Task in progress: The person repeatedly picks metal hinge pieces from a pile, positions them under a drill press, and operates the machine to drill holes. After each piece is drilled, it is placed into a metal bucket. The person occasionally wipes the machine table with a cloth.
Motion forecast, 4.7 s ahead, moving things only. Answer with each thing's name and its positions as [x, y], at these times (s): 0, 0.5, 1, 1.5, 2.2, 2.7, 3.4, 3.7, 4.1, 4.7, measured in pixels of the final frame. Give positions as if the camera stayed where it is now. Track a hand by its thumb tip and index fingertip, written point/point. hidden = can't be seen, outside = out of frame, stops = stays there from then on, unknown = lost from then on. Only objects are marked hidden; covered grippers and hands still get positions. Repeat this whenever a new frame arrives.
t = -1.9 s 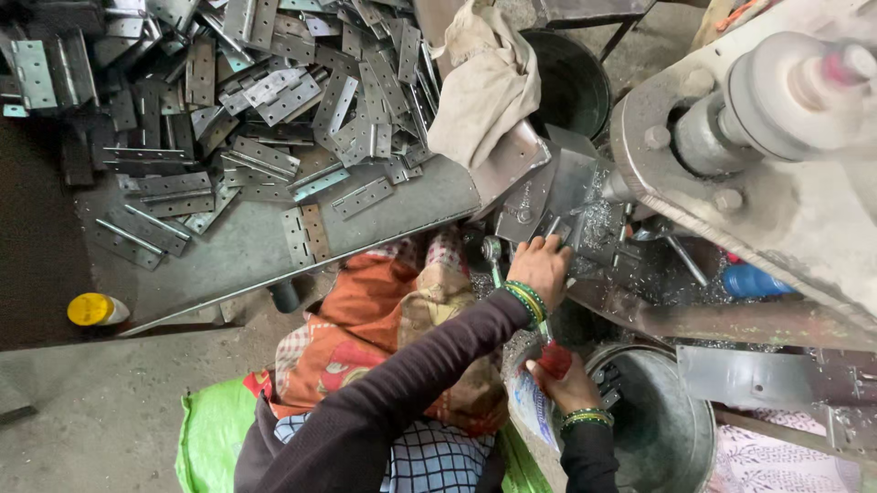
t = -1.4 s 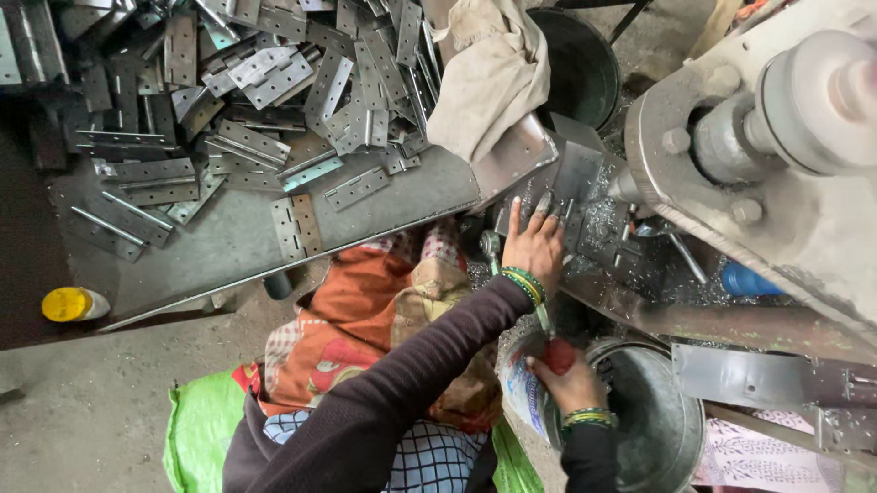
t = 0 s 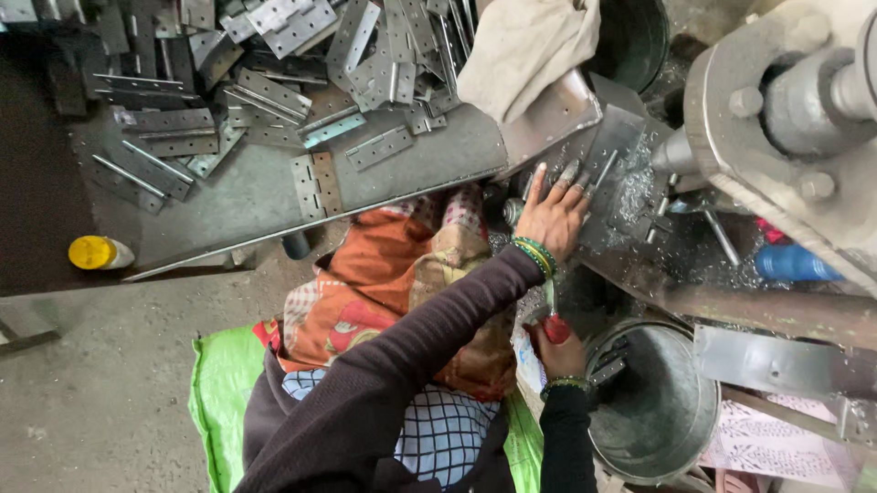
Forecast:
steel hinge: [598, 175] [604, 161] [603, 161] [612, 149] [575, 164] [456, 133] [273, 86] stops
rust-tinted steel hinge: [317, 185] [317, 185] [317, 185] [317, 185] [317, 185] [320, 185] [325, 185] [318, 191] [365, 182] [583, 204]
left hand: [578, 216]/[586, 191] [582, 206]/[589, 182] [581, 216]/[588, 189] [589, 198]/[596, 170] [582, 212]/[589, 185] [339, 183]/[327, 154] [321, 181]/[304, 146] [305, 186]/[292, 163] [368, 186]/[367, 169] [569, 242]/[587, 207]
right hand: [536, 324]/[543, 323] [538, 325]/[550, 324] [539, 323]/[554, 328] [551, 326]/[560, 336] [546, 327]/[559, 329] [543, 321]/[562, 324] [543, 321]/[560, 322] [541, 324]/[555, 325] [538, 326]/[554, 326] [536, 326]/[539, 328]

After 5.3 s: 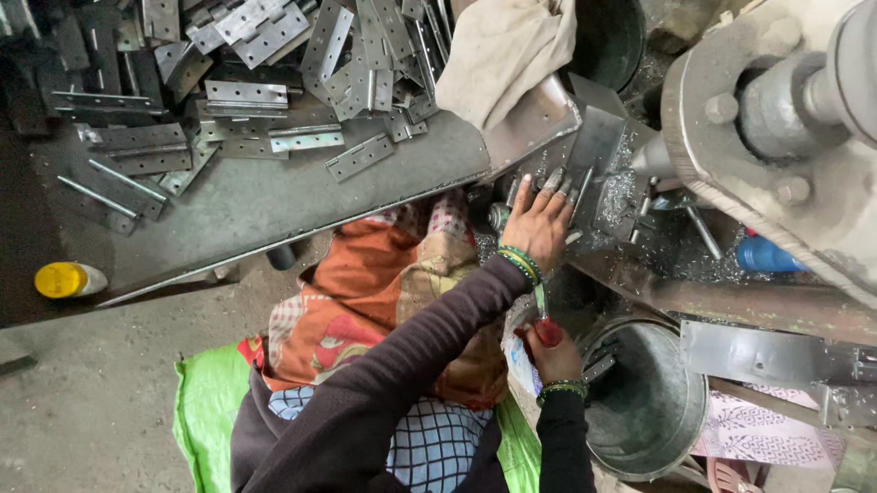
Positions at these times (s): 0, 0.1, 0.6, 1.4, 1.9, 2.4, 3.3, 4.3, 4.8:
crank lever with red handle: [547, 327] [553, 327] [548, 328] [569, 325] [562, 324] [551, 327] [563, 325] [568, 323] [548, 326]
rust-tinted steel hinge: [580, 196] [576, 198] [579, 196] [582, 177] [585, 169] [591, 157] [577, 221] [574, 206] [576, 190]
left hand: [560, 230]/[569, 197] [557, 227]/[567, 200] [561, 232]/[569, 200] [565, 225]/[569, 200] [564, 215]/[572, 186] [576, 193]/[579, 171] [554, 269]/[562, 232] [564, 241]/[567, 204] [562, 229]/[568, 198]
right hand: [527, 328]/[541, 325] [534, 328]/[539, 328] [528, 328]/[539, 324] [546, 332]/[559, 340] [541, 330]/[547, 342] [532, 323]/[537, 335] [539, 328]/[549, 338] [546, 327]/[560, 329] [532, 325]/[541, 323]

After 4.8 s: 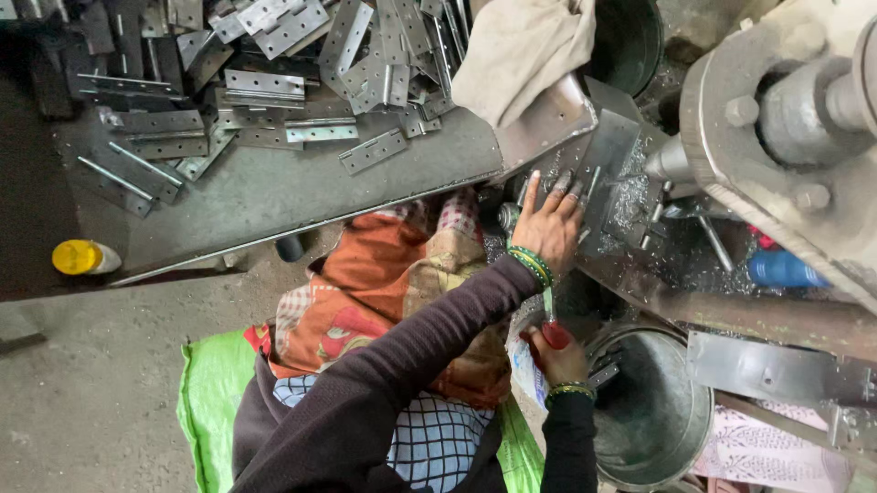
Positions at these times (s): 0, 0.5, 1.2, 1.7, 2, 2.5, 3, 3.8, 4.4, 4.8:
crank lever with red handle: [554, 330] [549, 328] [551, 329] [550, 330] [572, 328] [570, 329] [551, 326] stops
rust-tinted steel hinge: [588, 192] [588, 193] [595, 181] [600, 165] [600, 167] [603, 164] [607, 157] [263, 90] stops
grey steel hinge: [373, 151] [373, 151] [373, 151] [373, 151] [373, 151] [373, 151] [373, 151] [383, 146] [390, 158] [392, 153]
left hand: [572, 231]/[580, 200] [565, 229]/[574, 204] [572, 221]/[579, 196] [577, 216]/[582, 193] [571, 221]/[582, 192] [577, 212]/[583, 187] [576, 215]/[583, 196] [381, 164]/[372, 135] [367, 150]/[366, 133] [391, 160]/[371, 145]
right hand: [537, 327]/[546, 327] [527, 324]/[538, 324] [534, 325]/[542, 326] [529, 327]/[544, 327] [547, 335]/[557, 342] [549, 331]/[559, 337] [533, 328]/[545, 328] [535, 326]/[550, 330] stops

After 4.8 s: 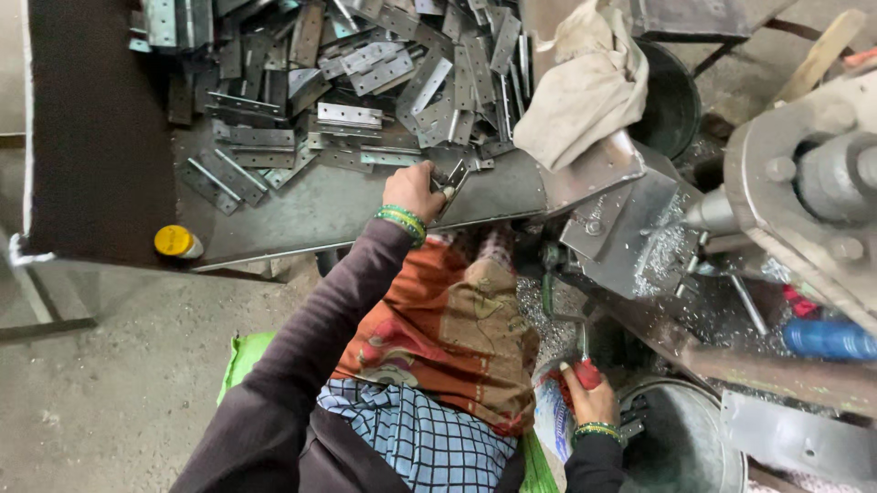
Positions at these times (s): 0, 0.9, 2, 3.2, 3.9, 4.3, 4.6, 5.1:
crank lever with red handle: [585, 368] [606, 368] [597, 370] [603, 369] [598, 369] [594, 370] [581, 370] [593, 370]
grey steel hinge: [451, 183] [624, 249] [636, 226] [645, 209] stops
left hand: [450, 189]/[433, 175] [608, 281]/[620, 246] [621, 252]/[626, 232] [621, 243]/[629, 225] [629, 223]/[639, 211] stops
right hand: [564, 366]/[583, 374] [584, 370]/[598, 381] [572, 373]/[580, 383] [581, 374]/[592, 390] [578, 366]/[589, 376] [575, 365]/[583, 377] [563, 366]/[578, 369] [572, 366]/[588, 376]

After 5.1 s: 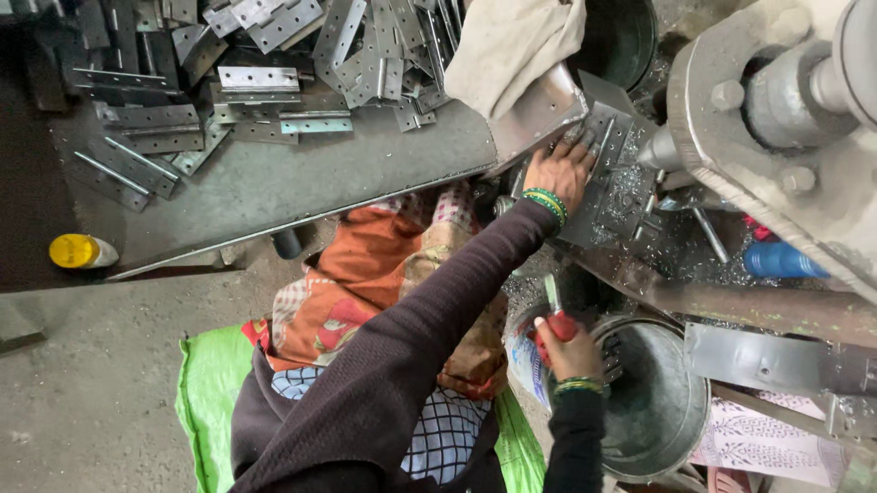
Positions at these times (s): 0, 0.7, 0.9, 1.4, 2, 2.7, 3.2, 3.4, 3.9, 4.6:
grey steel hinge: [603, 145] [608, 142] [605, 145] [575, 245] [589, 208] [581, 189] [584, 185] [579, 191] [589, 172] [594, 156]
left hand: [579, 169]/[592, 152] [588, 166]/[601, 147] [580, 155]/[593, 140] [550, 252]/[569, 238] [578, 251]/[586, 217] [572, 229]/[576, 188] [563, 218]/[572, 194] [558, 218]/[571, 195] [562, 208]/[574, 187] [573, 198]/[580, 171]
right hand: [538, 321]/[555, 327] [524, 316]/[543, 314] [529, 325]/[544, 321] [543, 321]/[564, 325] [541, 323]/[558, 329] [528, 324]/[550, 322] [528, 317]/[542, 320] [538, 318]/[545, 324] [529, 321]/[543, 322] [539, 320]/[543, 330]

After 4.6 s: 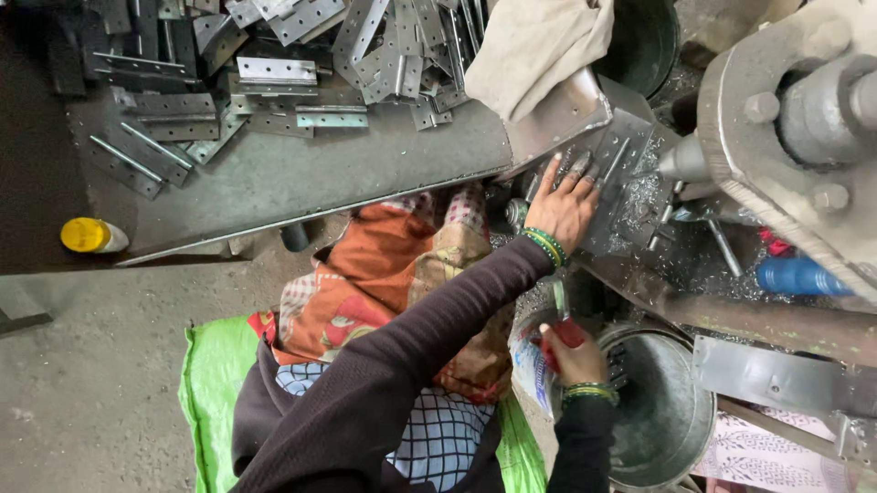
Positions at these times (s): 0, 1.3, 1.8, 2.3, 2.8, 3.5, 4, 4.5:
grey steel hinge: [612, 163] [618, 157] [497, 195] [275, 94] stops
bluish steel hinge: [332, 116] [332, 116] [332, 116] [343, 114] [326, 136] [347, 155] [605, 195] [599, 207]
left hand: [588, 205]/[597, 178] [581, 219]/[594, 196] [490, 221]/[507, 200] [327, 121]/[324, 96] [297, 147]/[293, 135] [347, 155]/[323, 137] [594, 232]/[609, 216] [580, 260]/[601, 230]
right hand: [546, 326]/[550, 337] [543, 330]/[569, 331] [548, 326]/[563, 339] [541, 328]/[553, 348] [540, 328]/[553, 348] [538, 328]/[563, 334] stops

